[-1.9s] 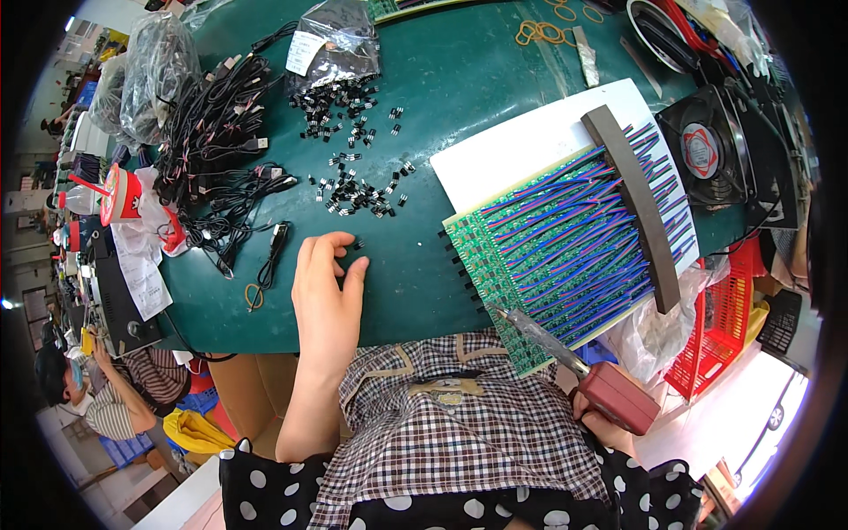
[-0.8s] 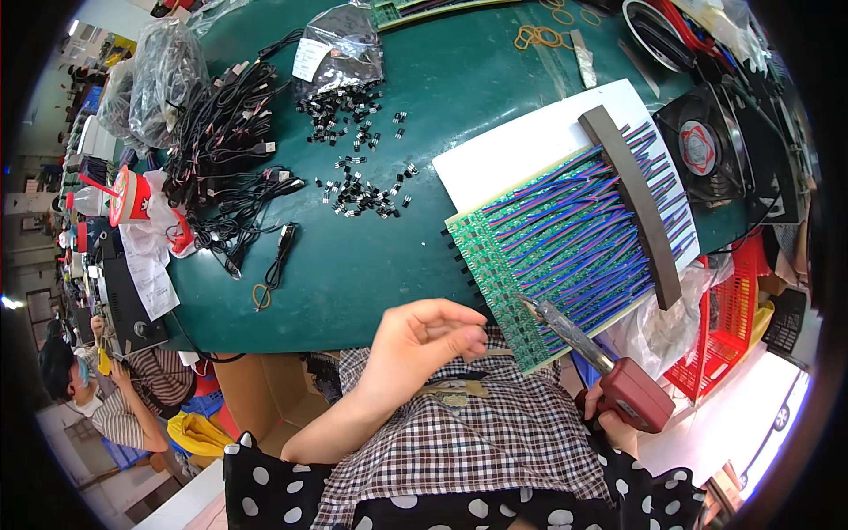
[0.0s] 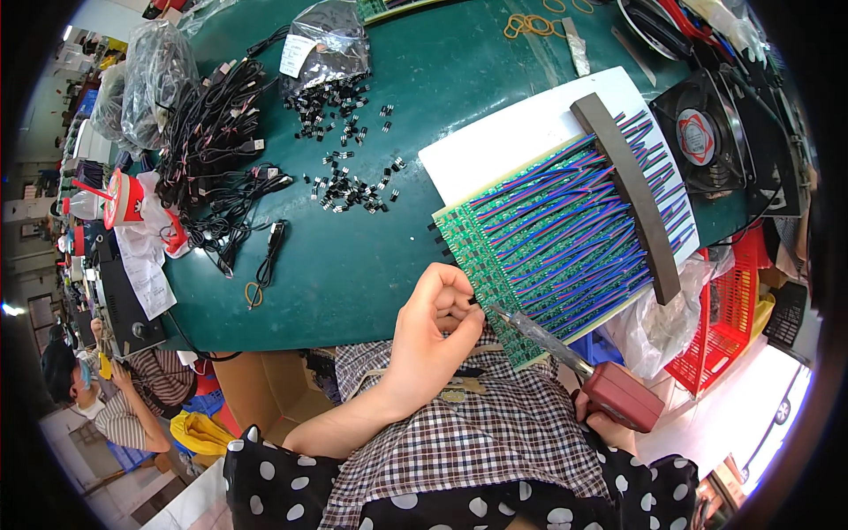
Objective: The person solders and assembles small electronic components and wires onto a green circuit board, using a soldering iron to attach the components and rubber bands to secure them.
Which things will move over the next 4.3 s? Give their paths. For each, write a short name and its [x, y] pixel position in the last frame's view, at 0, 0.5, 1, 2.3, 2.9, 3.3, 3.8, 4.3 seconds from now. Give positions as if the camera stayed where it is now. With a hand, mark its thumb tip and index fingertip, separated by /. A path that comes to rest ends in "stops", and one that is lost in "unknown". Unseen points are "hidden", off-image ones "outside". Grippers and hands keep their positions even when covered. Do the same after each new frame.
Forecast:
soldering gun with dark red body: [607, 388] [602, 389] [603, 387] [633, 380] [634, 382] [639, 392] [642, 396] [632, 387]
small black three-legged component: hidden hidden hidden [418, 236] [468, 326] [474, 325] [480, 324] [487, 322]
left hand: [478, 312]/[467, 291] [478, 312]/[468, 291] [480, 310]/[469, 292] [409, 240]/[406, 230] [460, 326]/[464, 322] [478, 362]/[484, 352] [477, 362]/[477, 356] [486, 322]/[465, 302]
right hand: [571, 424]/[582, 393] [571, 427]/[589, 373] [569, 423]/[592, 379] [597, 418]/[602, 379] [601, 425]/[608, 374] [610, 433]/[601, 386] [608, 432]/[600, 391] [598, 427]/[602, 386]

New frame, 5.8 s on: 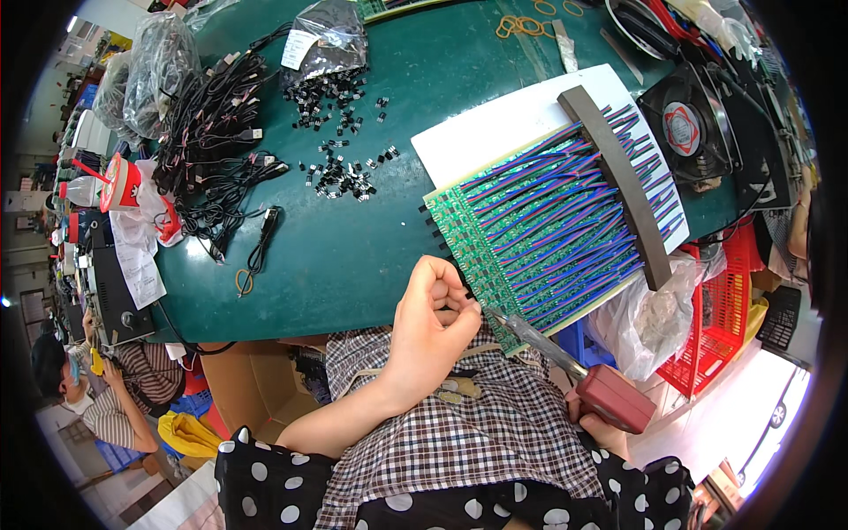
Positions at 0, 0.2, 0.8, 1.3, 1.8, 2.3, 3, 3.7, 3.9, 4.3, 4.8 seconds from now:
soldering gun with dark red body: [600, 390] [600, 387] [628, 379] [630, 368] [625, 368] [626, 372] [610, 389] [601, 390] [599, 392] [608, 391] [609, 388]
small black three-legged component: hidden hidden hidden hidden [341, 192] [467, 323] [478, 311] stops
left hand: [475, 308]/[456, 286] [476, 309]/[457, 286] [478, 304]/[461, 286] [355, 207]/[345, 189] [338, 196]/[336, 197] [457, 324]/[459, 313] [478, 319]/[460, 304] stops
right hand: [572, 426]/[581, 378] [567, 425]/[580, 377] [591, 417]/[596, 375] [598, 409]/[598, 368] [594, 408]/[591, 370] [592, 411]/[594, 371] [574, 423]/[580, 401] [573, 426]/[579, 391] [571, 429]/[584, 380] [579, 441]/[583, 413] [576, 435]/[583, 404]

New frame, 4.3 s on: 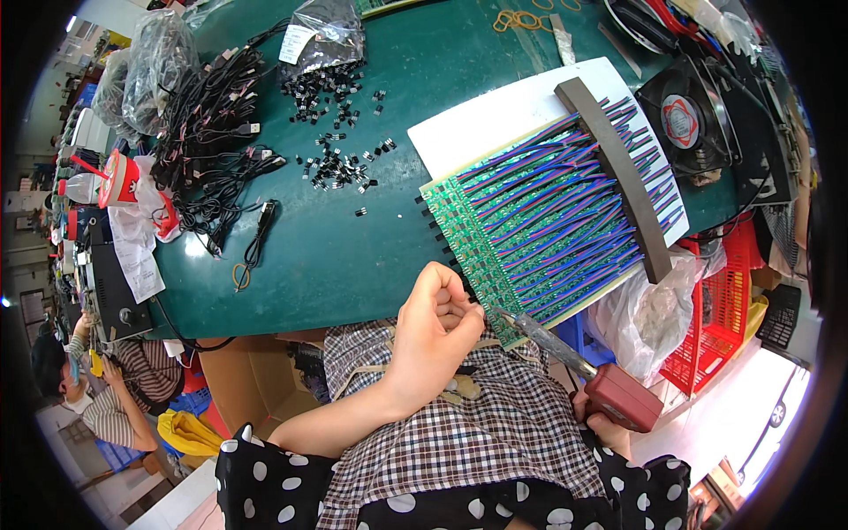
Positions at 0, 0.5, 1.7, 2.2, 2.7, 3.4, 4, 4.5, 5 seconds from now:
soldering gun with dark red body: [608, 387] [609, 384] [643, 359] [635, 372] [657, 362] [760, 334] [652, 376] [624, 393] [605, 392]
small black three-legged component: [362, 212] [362, 212] [362, 212] [362, 212] [362, 212] [362, 212] [472, 322] [489, 323] [486, 317]
right hand: [579, 437]/[583, 409] [576, 432]/[583, 400] [600, 386]/[610, 342] [602, 404]/[609, 353] [622, 402]/[627, 345] [743, 318]/[763, 303] [611, 414]/[615, 375] [596, 437]/[589, 393] [568, 428]/[577, 401]

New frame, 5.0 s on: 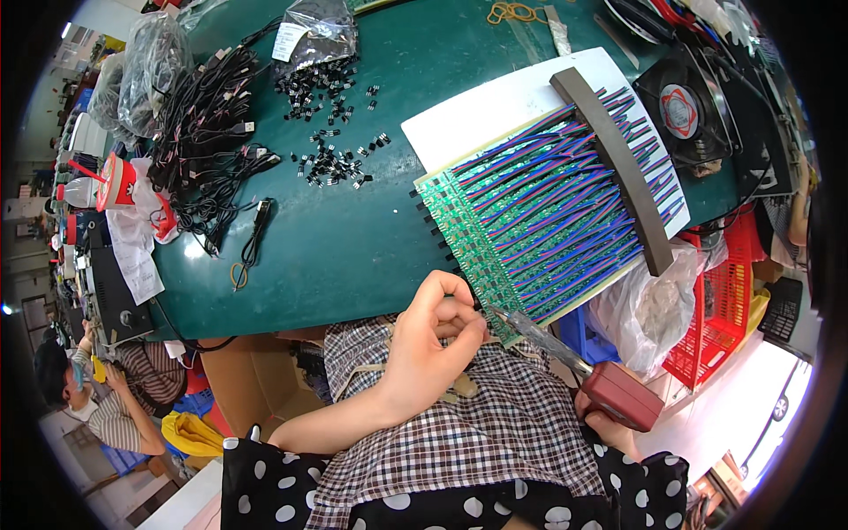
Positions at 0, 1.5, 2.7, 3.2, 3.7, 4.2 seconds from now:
soldering gun with dark red body: [607, 386] [606, 387] [636, 385] [651, 372] [649, 365] [653, 365]
left hand: [477, 322]/[463, 301] [478, 318]/[467, 297] [480, 316]/[467, 293] outside [324, 236]/[294, 218] [349, 190]/[341, 188]
right hand: [569, 423]/[578, 395] [572, 416]/[582, 395] [602, 427]/[594, 386] [611, 411]/[618, 364] [616, 406]/[619, 356] [627, 409]/[630, 348]

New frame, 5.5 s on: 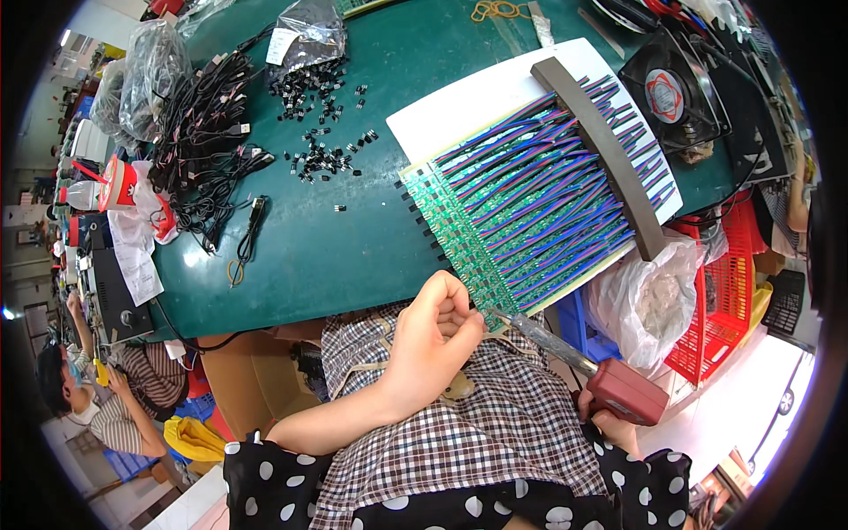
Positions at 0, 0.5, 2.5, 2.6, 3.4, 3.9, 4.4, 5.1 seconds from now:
soldering gun with dark red body: [612, 383] [605, 381] [636, 365] [636, 366] [637, 373] [618, 388] [608, 389] [602, 388]
small black three-legged component: [341, 208] [341, 208] [328, 212] [330, 212] [482, 334] [478, 319] stops
left hand: [474, 319]/[460, 312] [473, 319]/[460, 310] [329, 217]/[324, 207] [330, 216]/[327, 206] [478, 338]/[475, 325] [479, 327]/[457, 326] [479, 324]/[463, 328] [477, 322]/[464, 326]
right hand: [579, 422]/[584, 392] [572, 423]/[584, 375] [605, 409]/[599, 372] [606, 408]/[601, 373] [608, 414]/[602, 377] [588, 427]/[587, 392] [574, 433]/[582, 402] [571, 427]/[580, 394]

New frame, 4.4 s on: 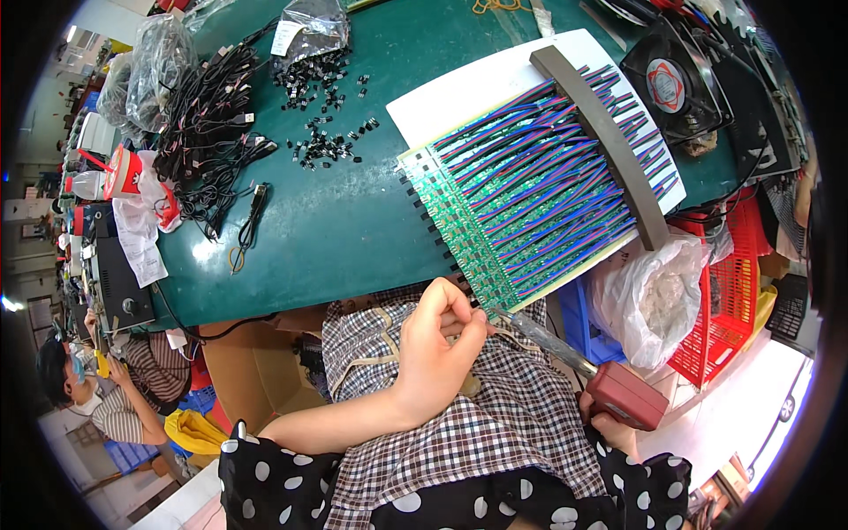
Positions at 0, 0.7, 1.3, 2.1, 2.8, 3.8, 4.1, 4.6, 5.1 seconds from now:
soldering gun with dark red body: [612, 387] [606, 386] [608, 387] [641, 354] [633, 351] [593, 302] [589, 300] [585, 292] [582, 294]
bundled black USB cable: [253, 217] [253, 217] [253, 217] [279, 214] [326, 227] [391, 197] [393, 184] [390, 172] [390, 172]
left hand: [481, 314]/[465, 318] [480, 313]/[466, 316] [481, 316]/[467, 314] [280, 241]/[268, 231] [353, 229]/[357, 221] [413, 187]/[410, 183] [416, 187]/[410, 182] [412, 177]/[409, 176] [411, 176]/[408, 176]
right hand: [577, 432]/[585, 400] [575, 425]/[584, 392] [581, 421]/[591, 380] [621, 396]/[619, 356] [597, 392]/[605, 345] [554, 348]/[556, 319] [554, 348]/[557, 308] [552, 342]/[559, 288] [551, 345]/[558, 301]

